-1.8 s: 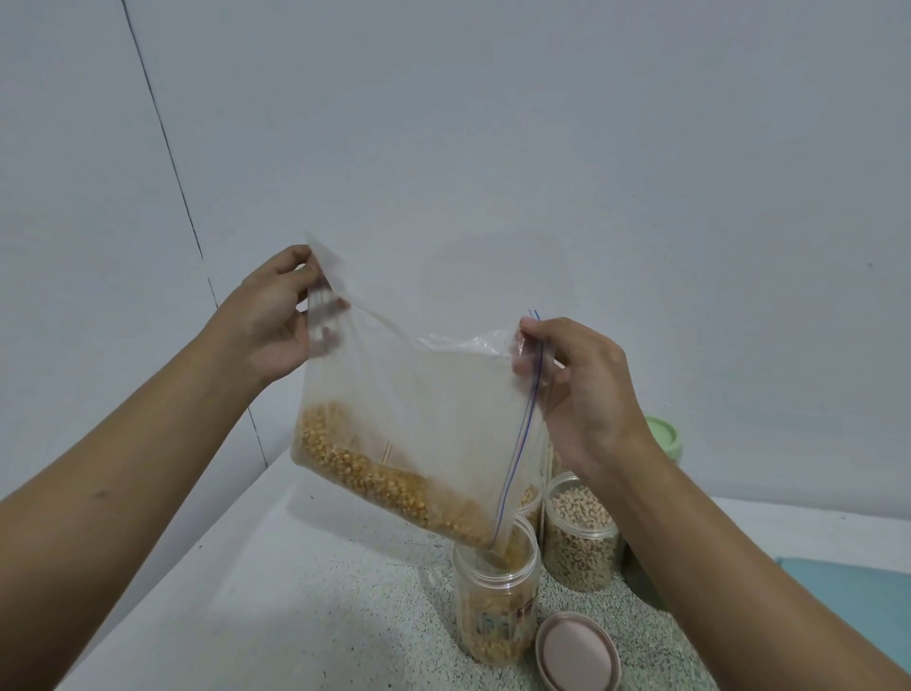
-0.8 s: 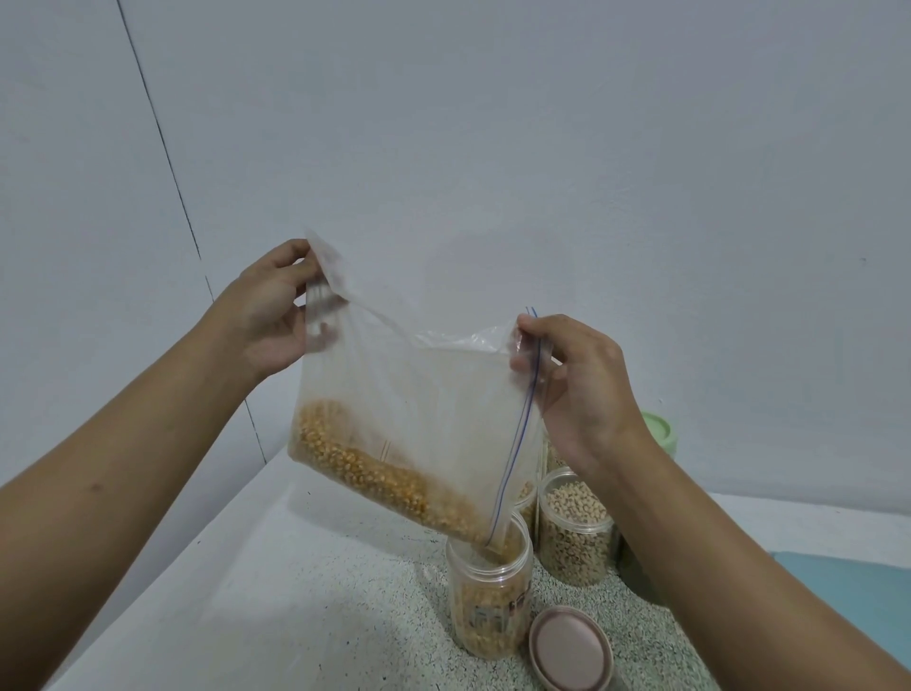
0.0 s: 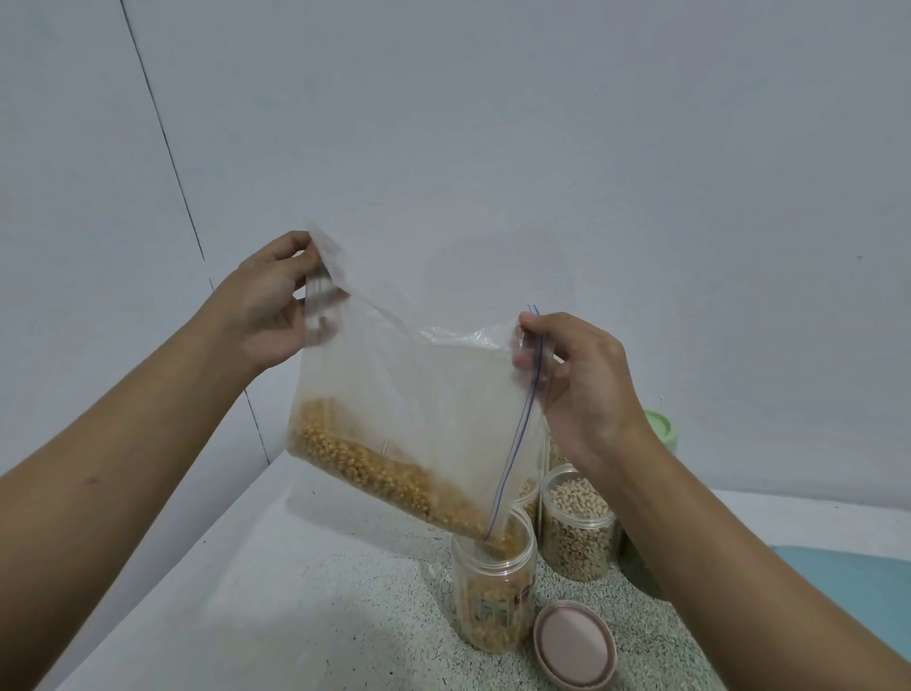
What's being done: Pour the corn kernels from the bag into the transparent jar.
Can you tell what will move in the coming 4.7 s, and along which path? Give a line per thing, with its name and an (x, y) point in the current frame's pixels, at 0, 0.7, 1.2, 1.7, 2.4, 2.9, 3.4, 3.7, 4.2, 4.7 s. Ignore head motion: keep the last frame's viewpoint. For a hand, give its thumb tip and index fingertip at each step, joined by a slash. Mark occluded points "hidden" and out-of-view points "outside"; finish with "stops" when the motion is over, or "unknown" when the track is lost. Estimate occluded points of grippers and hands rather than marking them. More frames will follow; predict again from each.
left hand: (333, 252)/(334, 247) (322, 254)/(325, 246) (333, 252)/(336, 245) (340, 253)/(342, 247) (349, 255)/(352, 247) (351, 245)/(351, 239) (346, 242)/(344, 239) (332, 237)/(335, 246) (341, 241)/(344, 242) (343, 244)/(346, 243)

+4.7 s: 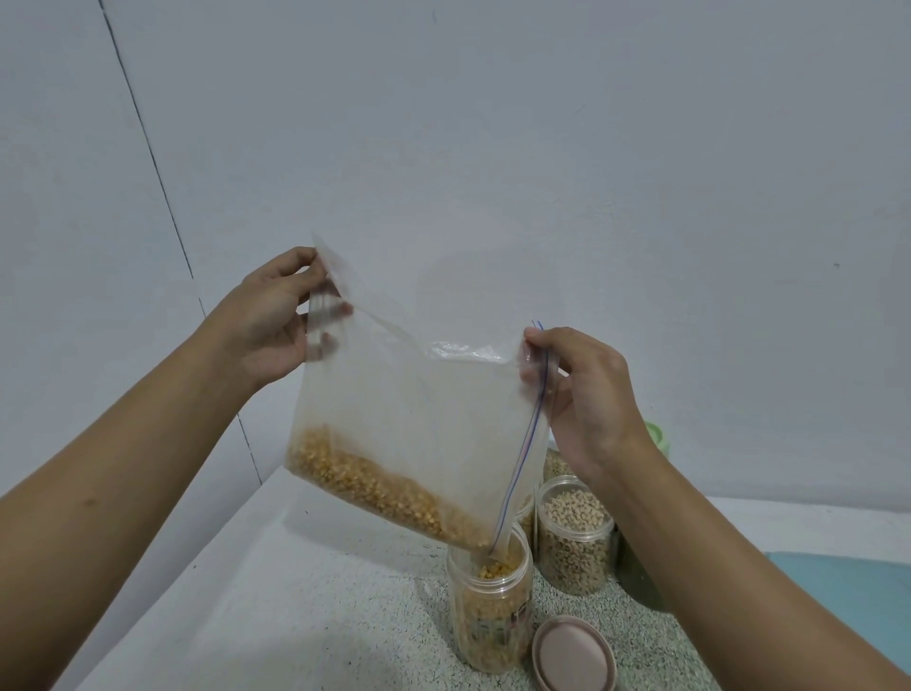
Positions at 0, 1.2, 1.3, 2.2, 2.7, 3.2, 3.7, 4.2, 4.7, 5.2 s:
clear zip bag: (419, 427) (411, 423) (412, 423) (419, 426) (419, 421) (419, 417) (413, 415) (409, 421) (402, 420) (412, 425)
left hand: (333, 265)/(336, 265) (327, 254)/(331, 254) (328, 254)/(331, 254) (337, 253)/(340, 258) (342, 242)/(345, 248) (339, 243)/(345, 246) (337, 238)/(341, 247) (329, 246)/(334, 255) (325, 242)/(332, 250) (331, 257)/(339, 261)

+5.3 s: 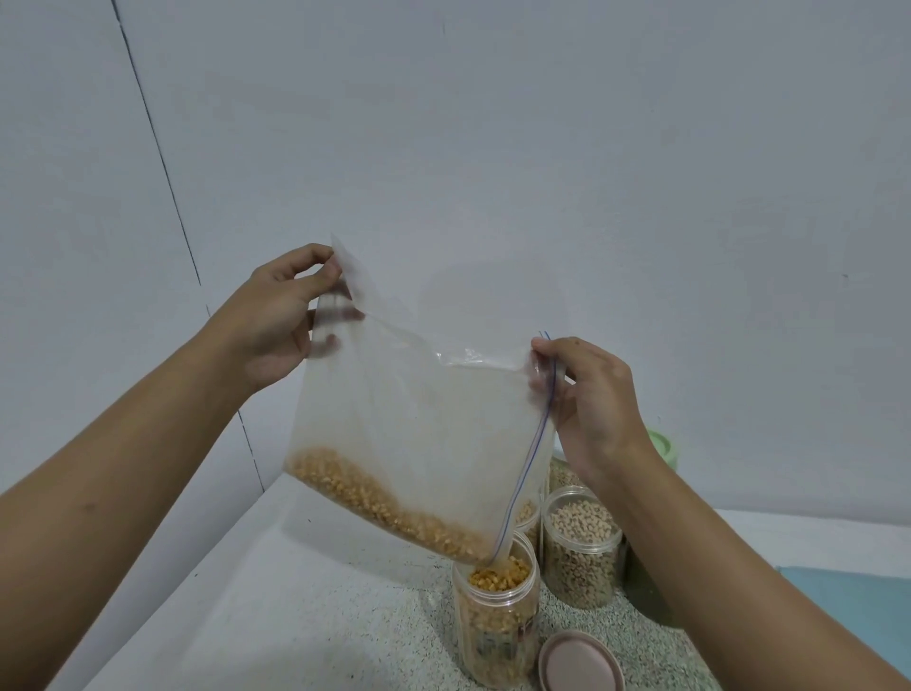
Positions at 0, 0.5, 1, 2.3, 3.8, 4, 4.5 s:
clear zip bag: (423, 433) (428, 417) (411, 423) (405, 432) (396, 415) (397, 418) (404, 422)
left hand: (345, 262)/(353, 269) (353, 247)/(360, 253) (330, 242)/(336, 251) (308, 271)/(319, 279) (316, 245)/(328, 255) (321, 244)/(330, 254) (345, 259)/(360, 268)
right hand: (533, 347)/(536, 357) (539, 340)/(543, 347) (526, 340)/(532, 353) (562, 347)/(552, 377) (552, 339)/(548, 368) (558, 341)/(553, 368) (556, 359)/(556, 376)

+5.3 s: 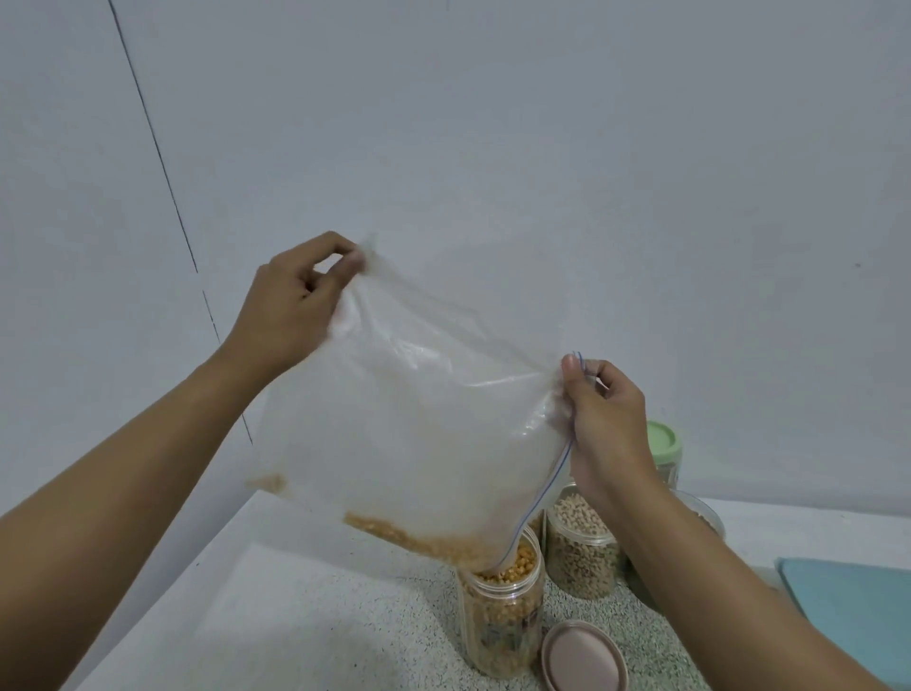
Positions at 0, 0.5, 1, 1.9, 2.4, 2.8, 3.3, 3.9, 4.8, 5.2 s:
clear zip bag: (417, 425) (432, 441) (449, 420) (455, 412) (461, 408) (453, 432) (435, 478) (394, 457) (400, 467) (398, 480)
left hand: (360, 252)/(367, 275) (328, 373)/(307, 415) (419, 288)/(387, 319) (431, 263)/(398, 297) (434, 257)/(407, 289) (408, 294)/(383, 328) (350, 436)/(344, 476) (330, 419)/(288, 451) (400, 368)/(410, 351) (428, 320)/(412, 352)
right hand: (569, 354)/(563, 374) (579, 363)/(562, 383) (613, 365)/(599, 385) (627, 357)/(616, 378) (630, 363)/(618, 385) (618, 362)/(611, 383) (495, 353)/(494, 335) (464, 341)/(458, 326) (456, 347)/(452, 336) (438, 360)/(461, 337)

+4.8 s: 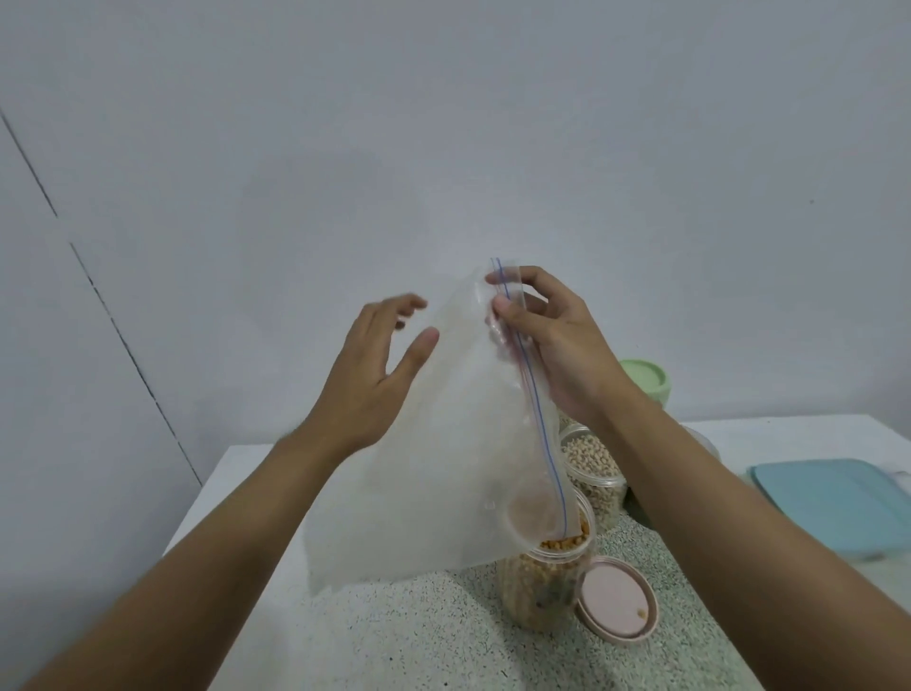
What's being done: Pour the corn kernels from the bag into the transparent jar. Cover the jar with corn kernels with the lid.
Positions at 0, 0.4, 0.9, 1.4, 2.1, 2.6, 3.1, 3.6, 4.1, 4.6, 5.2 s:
clear zip bag: (444, 449) (493, 472) (571, 506) (663, 486) outside outside outside outside (907, 594) (910, 604) (910, 604)
food container with blue lid: (837, 507) (837, 507) (837, 507) (837, 507) (837, 507) (837, 507) (831, 512) (873, 415) (857, 423) (830, 508) (836, 509)
left hand: (430, 331)/(428, 309) (491, 268)/(459, 310) (529, 284)/(503, 329) (600, 313)/(578, 325) (790, 329)/(775, 336) (796, 456)/(813, 475) (760, 508)/(764, 522) (830, 413)/(823, 430) (806, 418)/(800, 437) (780, 495)/(776, 524) (754, 481)/(744, 512)
right hand: (496, 301)/(490, 287) (517, 319)/(529, 289) (635, 396)/(624, 408) (722, 409)/(706, 401) outside outside outside (902, 454)/(907, 471) (879, 458)/(889, 473) outside/(902, 431) (755, 516)/(761, 521)

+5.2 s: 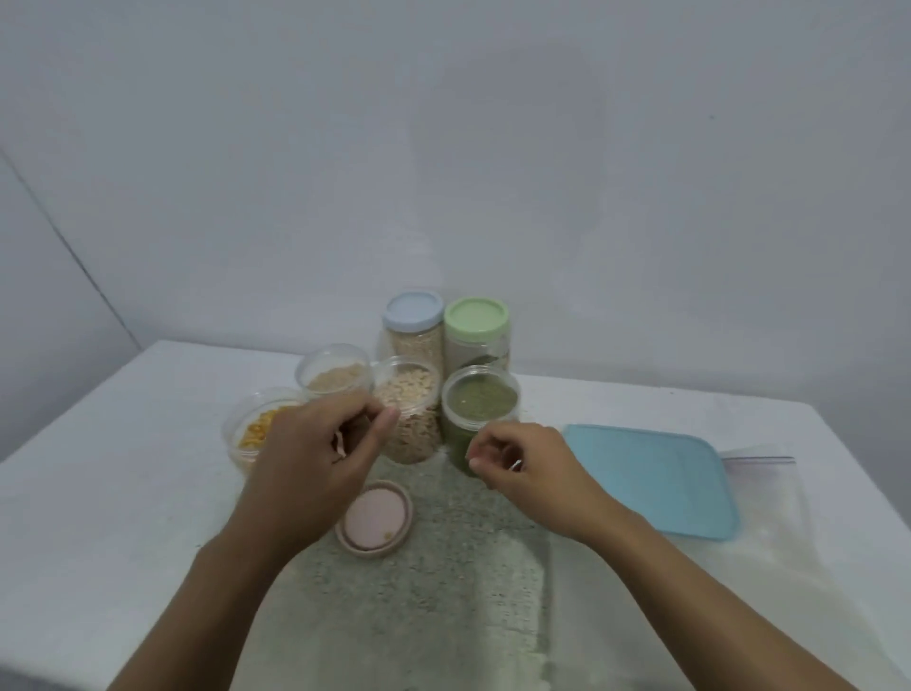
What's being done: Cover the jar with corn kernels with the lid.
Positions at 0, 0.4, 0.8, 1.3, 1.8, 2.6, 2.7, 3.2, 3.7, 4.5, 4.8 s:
pink jar lid: (374, 517) (358, 517) (364, 511) (329, 410) (258, 352) (255, 412) (244, 390) (247, 417) (244, 423) (256, 427) (254, 427)
transparent labeled jar: (262, 435) (321, 460) (345, 465) (350, 464) (353, 464) (357, 466) (359, 465) (355, 471) stops
left hand: (394, 412)/(378, 440) (272, 432)/(270, 374) (282, 467)/(273, 392) (273, 472)/(282, 395) (277, 469)/(281, 396) (284, 476)/(284, 396) (290, 477)/(284, 394) (276, 475)/(280, 395) (294, 470)/(291, 404) (298, 466)/(298, 412) (289, 468)/(291, 404)
right hand: (473, 461)/(470, 465) (334, 525)/(361, 466) (323, 541)/(365, 475) (275, 415)/(336, 372) (199, 341)/(286, 323) (220, 440)/(269, 395) (210, 418)/(269, 400) (215, 447)/(247, 396) (181, 429)/(261, 379) (194, 418)/(266, 387) (202, 389)/(301, 389)

